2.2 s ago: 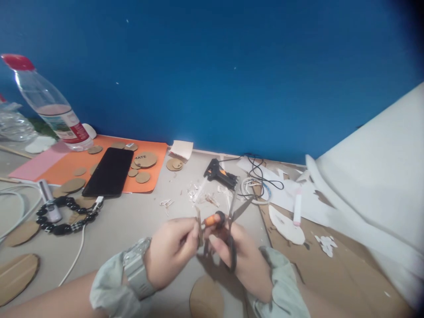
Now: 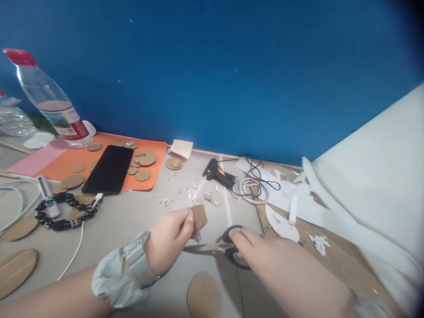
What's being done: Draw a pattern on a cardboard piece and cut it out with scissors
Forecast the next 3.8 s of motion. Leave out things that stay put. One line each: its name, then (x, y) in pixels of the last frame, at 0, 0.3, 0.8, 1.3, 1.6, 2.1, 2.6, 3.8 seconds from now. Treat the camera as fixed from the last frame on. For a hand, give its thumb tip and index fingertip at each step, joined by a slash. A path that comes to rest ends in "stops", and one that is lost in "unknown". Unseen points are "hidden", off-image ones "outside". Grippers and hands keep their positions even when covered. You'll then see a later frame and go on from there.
black-handled scissors: (220, 246) (214, 242) (220, 236) (228, 228) stops
rectangular corrugated cardboard piece: (198, 218) (200, 212) (207, 223) (204, 226) (204, 228) (205, 225) (202, 223) (205, 230)
left hand: (192, 216)/(194, 234) (190, 211)/(190, 234) (196, 233)/(194, 249) (199, 242)/(198, 260) (200, 244)/(193, 261) (198, 244)/(196, 256) (201, 246)/(197, 254) (202, 252)/(199, 271)
right hand: (267, 253)/(244, 254) (247, 240)/(234, 245) (214, 247)/(220, 255) (214, 247)/(212, 257) (215, 245)/(215, 259) (214, 243)/(213, 254) (211, 241)/(211, 250) (215, 247)/(214, 262)

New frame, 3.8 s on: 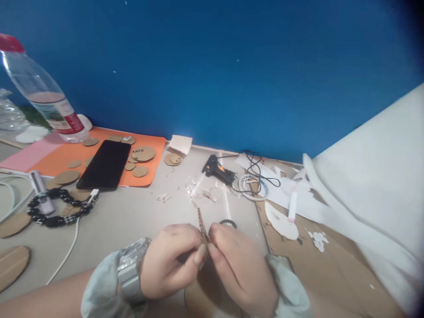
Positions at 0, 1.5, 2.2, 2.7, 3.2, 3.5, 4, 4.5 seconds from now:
rectangular corrugated cardboard piece: (202, 227) (206, 246) (206, 239) (216, 271) (211, 265) (211, 271) (205, 264) (214, 273)
thin brown cardboard liner: hidden hidden (218, 233) (241, 257) (229, 246) (236, 252) (239, 269) (238, 245)
left hand: (200, 249)/(196, 268) (204, 228)/(194, 254) (199, 221)/(193, 246) (201, 242)/(187, 278) (207, 251)/(213, 286) (206, 301)/(207, 270) (213, 271)/(220, 269) (210, 259)/(214, 253)
right hand: (213, 244)/(212, 259) (209, 231)/(216, 252) (216, 218)/(215, 240) (243, 229)/(245, 274) (237, 235)/(238, 260) (218, 252)/(230, 267) (219, 265)/(235, 283) (228, 239)/(228, 254)

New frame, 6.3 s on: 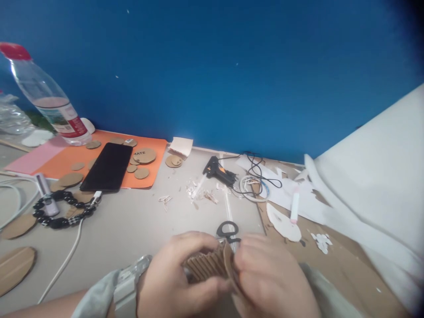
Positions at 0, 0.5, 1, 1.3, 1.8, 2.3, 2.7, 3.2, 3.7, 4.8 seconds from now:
rectangular corrugated cardboard piece: (209, 264) (203, 251) (211, 262) (210, 258) (198, 234) (197, 232) (196, 226) (198, 234) (201, 231) (190, 205)
thin brown cardboard liner: hidden (252, 268) (257, 247) (260, 234) (236, 216) (226, 230) (224, 226) (213, 232) (209, 214) (187, 191)
left hand: (226, 274)/(225, 257) (221, 257)/(230, 247) (237, 274)/(231, 274) (232, 264)/(233, 271) (201, 227)/(215, 229) (195, 215)/(208, 215) (193, 211)/(208, 210) (209, 229)/(213, 241) (203, 231)/(214, 233) (179, 209)/(189, 206)

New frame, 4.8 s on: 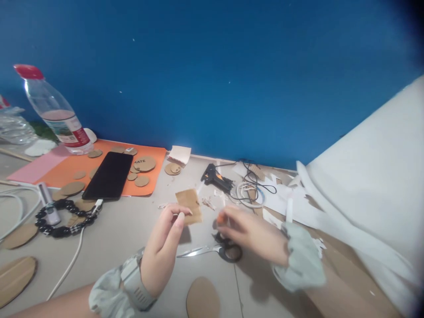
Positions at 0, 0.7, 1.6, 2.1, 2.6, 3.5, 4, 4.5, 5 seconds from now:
black-handled scissors: (216, 249) (227, 204) (228, 221) (224, 213) (232, 206) (227, 212) (222, 225) (205, 229) (204, 240)
rectangular corrugated cardboard piece: (190, 212) (188, 209) (200, 231) (204, 245) (208, 227) (202, 232) (197, 228) (177, 211) (179, 214)
thin brown cardboard liner: (187, 198) (183, 191) (255, 172) stops
left hand: (180, 216)/(189, 213) (171, 210)/(186, 205) (198, 221)/(203, 234) (202, 228)/(205, 245) (205, 234)/(199, 249) (191, 217)/(191, 234) (188, 214)/(196, 231) (188, 216)/(183, 243) (187, 221)/(182, 245)
right hand: (227, 221)/(222, 221) (227, 217)/(229, 215) (206, 234)/(215, 225) (210, 223)/(211, 221) (214, 214)/(218, 216) (213, 218)/(213, 223) (204, 242)/(207, 239) (221, 241)/(199, 259) (219, 259)/(198, 270)

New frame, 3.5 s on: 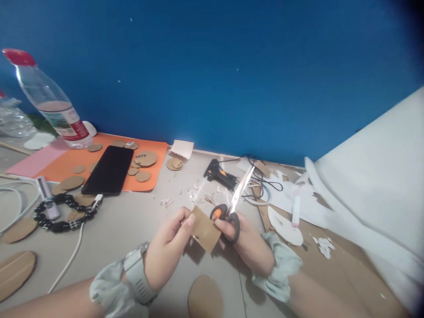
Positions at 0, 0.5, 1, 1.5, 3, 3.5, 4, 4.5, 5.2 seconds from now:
black-handled scissors: (231, 210) (226, 224) (208, 227) (206, 238) (203, 236) stops
rectangular corrugated cardboard piece: (205, 230) (200, 226) (179, 208) (180, 211) (178, 206) (180, 208) (179, 211) (181, 212) (183, 212)
left hand: (193, 215)/(193, 231) (190, 211)/(198, 229) (190, 213)/(185, 241) (189, 218)/(183, 243) (186, 209)/(187, 237) (188, 210)/(187, 239) (184, 204)/(187, 225) (185, 205)/(191, 224) (187, 206)/(192, 225)
right hand: (216, 216)/(216, 221) (207, 241)/(210, 237) (226, 240)/(202, 257) (223, 260)/(200, 268) (208, 251)/(205, 265) (201, 251)/(207, 263) stops

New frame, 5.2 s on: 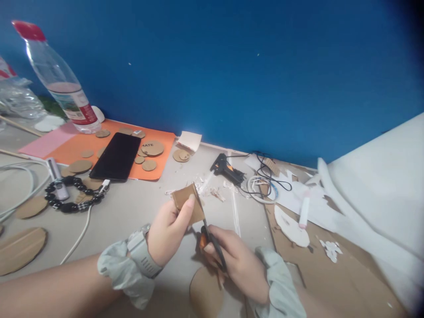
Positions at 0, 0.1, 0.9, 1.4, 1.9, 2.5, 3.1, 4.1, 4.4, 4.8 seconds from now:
black-handled scissors: (205, 226) (205, 226) (207, 226) (209, 226) (210, 226) (212, 225) (208, 232) (209, 228) (209, 227) (230, 208)
rectangular corrugated cardboard piece: (189, 204) (189, 206) (193, 210) (195, 211) (198, 215) (199, 216) (196, 229) (199, 228) stops
left hand: (194, 198)/(197, 218) (194, 199)/(197, 217) (199, 201)/(199, 223) (202, 203)/(203, 225) (203, 205)/(205, 229) (204, 205)/(208, 225) (194, 201)/(196, 217) (202, 206)/(198, 226) (201, 204)/(199, 224) (208, 207)/(201, 219)
right hand: (203, 242)/(207, 255) (203, 242)/(207, 254) (202, 238)/(204, 252) (202, 236)/(201, 248) (205, 235)/(203, 248) (203, 232)/(204, 246) (208, 245)/(206, 254) (209, 240)/(207, 250) (203, 237)/(205, 252) (219, 218)/(212, 223)

